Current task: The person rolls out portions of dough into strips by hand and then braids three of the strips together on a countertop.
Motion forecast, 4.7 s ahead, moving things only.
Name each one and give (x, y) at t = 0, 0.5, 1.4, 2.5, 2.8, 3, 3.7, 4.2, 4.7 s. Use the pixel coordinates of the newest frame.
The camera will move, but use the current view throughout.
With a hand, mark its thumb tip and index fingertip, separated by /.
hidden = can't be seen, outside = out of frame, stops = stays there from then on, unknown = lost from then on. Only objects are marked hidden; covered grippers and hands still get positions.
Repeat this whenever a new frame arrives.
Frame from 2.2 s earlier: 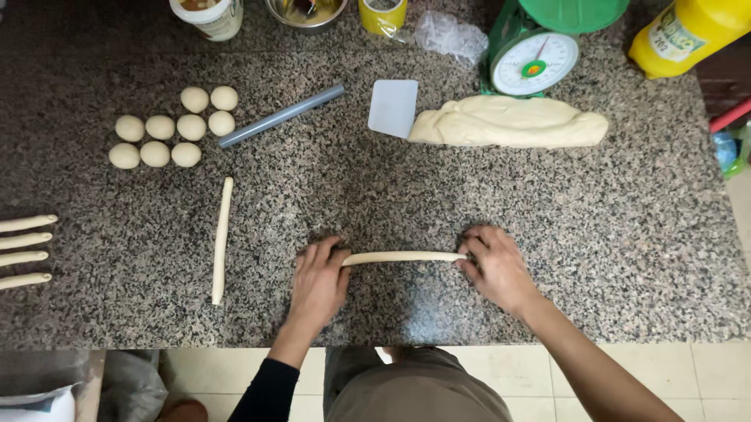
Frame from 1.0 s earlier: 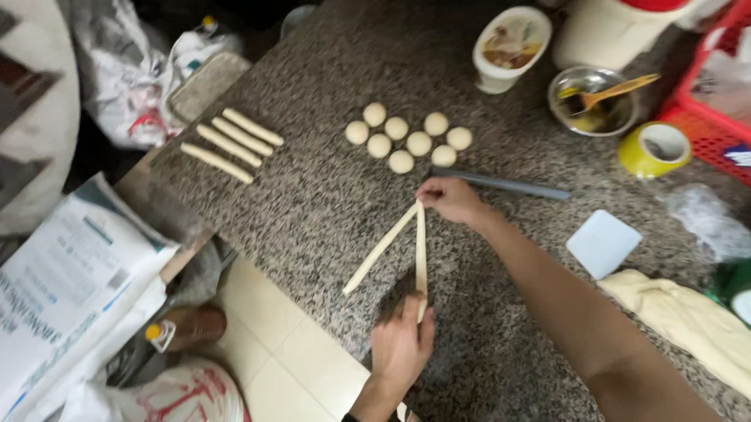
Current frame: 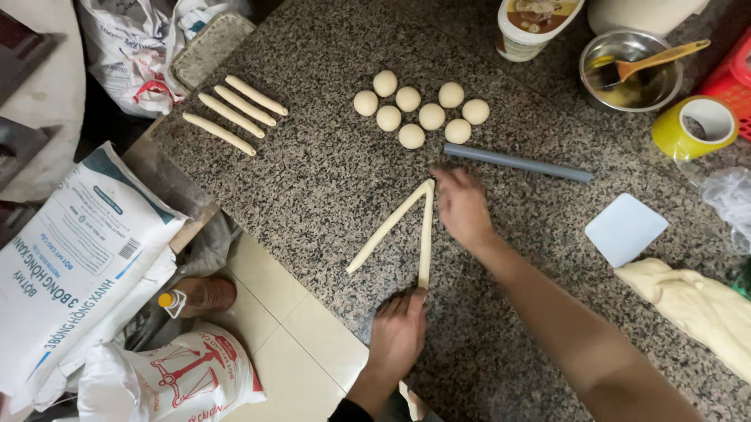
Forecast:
dough strip: (257, 95) (257, 95) (258, 103) (479, 285) (565, 390) (566, 419) outside outside (576, 387)
left hand: (420, 310)/(421, 294) (377, 304)/(369, 273) (225, 89)/(230, 77) (455, 280)/(469, 260) (524, 373)/(532, 362) (535, 378)/(542, 346) outside/(588, 374) outside (579, 367)/(601, 325)
right hand: (447, 186)/(432, 171) (447, 187)/(439, 178) (345, 120)/(348, 112) (520, 309)/(512, 305) outside outside (557, 404)/(595, 380) outside (609, 388)/(648, 363)

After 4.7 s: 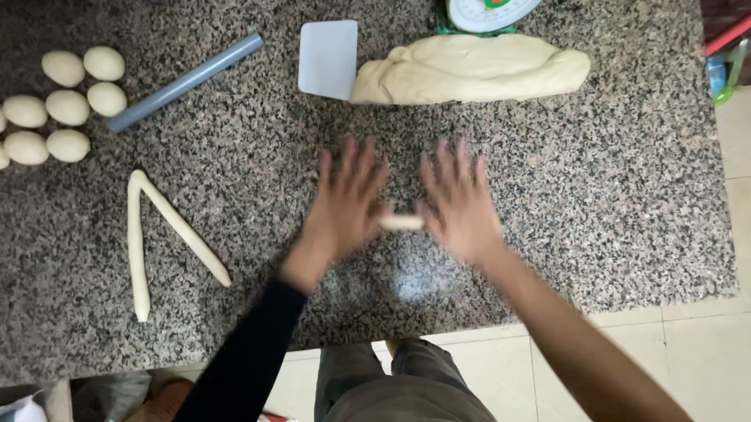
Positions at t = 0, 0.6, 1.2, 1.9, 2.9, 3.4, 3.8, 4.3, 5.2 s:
dough strip: (185, 231) (185, 231) (185, 231) (185, 231) (185, 231) (185, 231) (185, 231) (187, 224) (189, 213)
dough strip: (402, 222) (409, 208) (404, 209) (402, 233) (308, 234) (91, 217) (89, 204) (93, 203) (85, 206)
left hand: (389, 206)/(381, 159) (394, 185)/(384, 141) (379, 175)/(362, 131) (380, 217)/(360, 171) (255, 272)/(258, 244) (33, 248)/(43, 231) (14, 235)/(25, 221) (15, 241)/(27, 228) (28, 237)/(33, 212)
right hand: (417, 203)/(428, 158) (425, 177)/(441, 132) (426, 175)/(442, 128) (426, 216)/(444, 168) (377, 207)/(369, 193) (147, 182)/(151, 174) (151, 171)/(159, 163) (160, 169)/(172, 164) (170, 256)/(211, 222)

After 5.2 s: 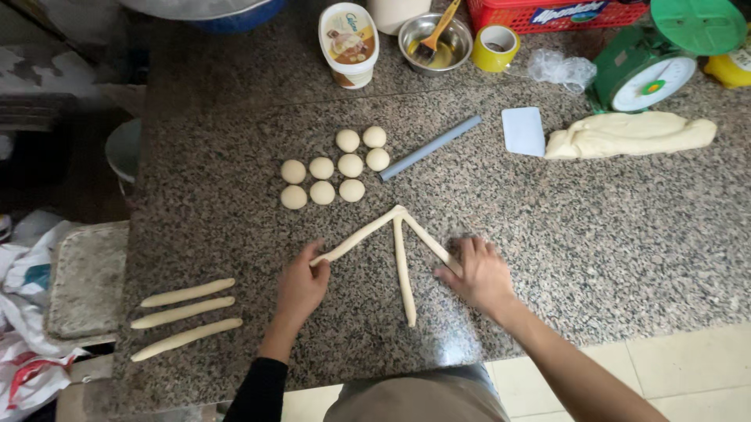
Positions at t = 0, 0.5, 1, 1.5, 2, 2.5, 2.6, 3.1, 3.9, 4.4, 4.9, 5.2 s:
dough strip: (431, 241) (424, 233) (364, 243) (364, 243) (364, 243) (364, 243) (372, 234) (352, 233) (417, 239) (411, 241) (434, 252) (434, 252)
dough strip: (402, 268) (402, 268) (400, 247) (434, 226) (426, 193) (406, 201) (395, 217) (384, 237) (381, 252) (381, 252) (379, 253) (367, 253)
dough strip: (357, 238) (359, 233) (384, 188) (385, 192) (432, 227) (445, 232) (447, 232) (447, 232) (447, 229) (444, 217) (412, 248) (387, 259)
left hand: (326, 261)/(320, 244) (333, 241)/(325, 242) (386, 181)/(381, 176) (384, 183)/(380, 181) (457, 237)/(448, 222) (447, 256)/(443, 257) (398, 252)/(390, 250) (337, 239)/(329, 235) (452, 261)/(451, 247) (461, 269)/(461, 246) (364, 271)/(356, 258) (357, 260)/(351, 255)
right hand: (437, 271)/(464, 242) (419, 222)/(411, 221) (376, 274)/(399, 263) (446, 229)/(441, 230) (440, 177)/(438, 173) (403, 209)/(397, 195) (389, 227)/(385, 211) (367, 267)/(368, 251) (463, 243)/(466, 222) (441, 215)/(440, 209) (400, 262)/(402, 251) (375, 273)/(380, 260)

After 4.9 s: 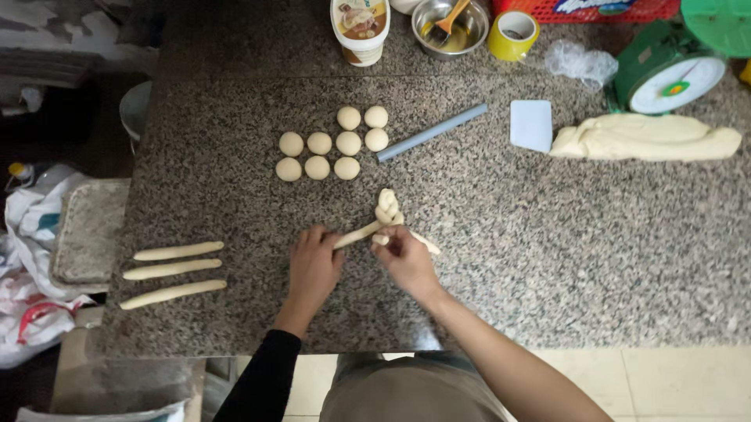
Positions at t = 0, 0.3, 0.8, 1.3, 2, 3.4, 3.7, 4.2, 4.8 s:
dough strip: (422, 241) (422, 241) (404, 236) (409, 234) hidden hidden hidden hidden hidden
dough strip: (357, 234) (343, 232) (384, 233) (393, 240) hidden hidden hidden hidden hidden
dough strip: (387, 232) (362, 241) (362, 243) (363, 246) hidden hidden hidden hidden hidden
left hand: (341, 251)/(335, 238) (334, 239)/(329, 233) (390, 242)/(391, 226) (416, 264)/(415, 248) (353, 260)/(348, 249) (380, 304)/(388, 284) (372, 268)/(368, 259) (384, 274)/(386, 267) (397, 277)/(393, 272)
right hand: (376, 245)/(380, 235) (350, 254)/(357, 241) (401, 253)/(407, 243) (418, 231)/(422, 227) (369, 275)/(376, 257) (391, 274)/(392, 268) (379, 292)/(382, 268) (402, 294)/(400, 284) (406, 277)/(412, 276)

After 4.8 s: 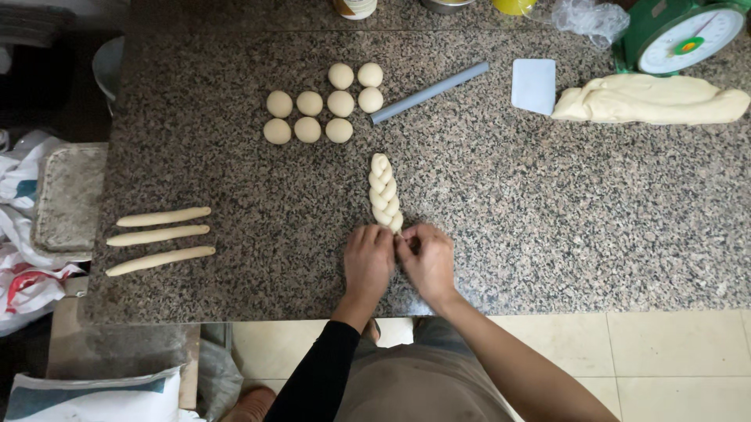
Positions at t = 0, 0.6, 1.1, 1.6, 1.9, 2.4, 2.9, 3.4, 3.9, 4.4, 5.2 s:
braided dough: (385, 195) (377, 192) (372, 193) (374, 193) (381, 191) (378, 200) (377, 215) (538, 285) outside outside outside
left hand: (392, 240)/(388, 235) (363, 263)/(367, 246) (375, 242)/(382, 235) (350, 195)/(353, 189) (381, 152)/(377, 130) (374, 188)/(375, 182) (378, 218)/(390, 203) (517, 269)/(521, 246) (738, 282)/(718, 266) outside outside
right hand: (401, 240)/(407, 239) (371, 252)/(379, 231) (380, 245)/(380, 241) (379, 249)/(388, 235) (389, 231)/(403, 224) (383, 234)/(396, 218) (402, 228)/(399, 220) (601, 280)/(555, 269) outside outside outside

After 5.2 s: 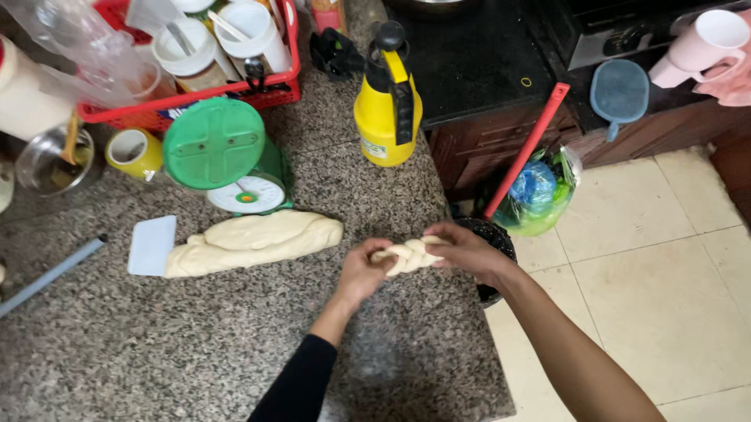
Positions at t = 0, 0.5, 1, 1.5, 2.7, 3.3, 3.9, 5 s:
braided dough: (410, 254) (412, 209) (406, 209) (400, 217) stops
dough strip: outside outside outside outside outside outside outside (91, 388)
left hand: (397, 258)/(394, 246) (397, 208)/(394, 199) (368, 235)/(373, 213) (273, 321)/(267, 293) outside outside outside (15, 387)/(26, 365)
right hand: (428, 248)/(424, 237) (425, 202)/(424, 191) (442, 208)/(439, 191) (305, 278)/(299, 268) outside outside outside (60, 394)/(75, 369)

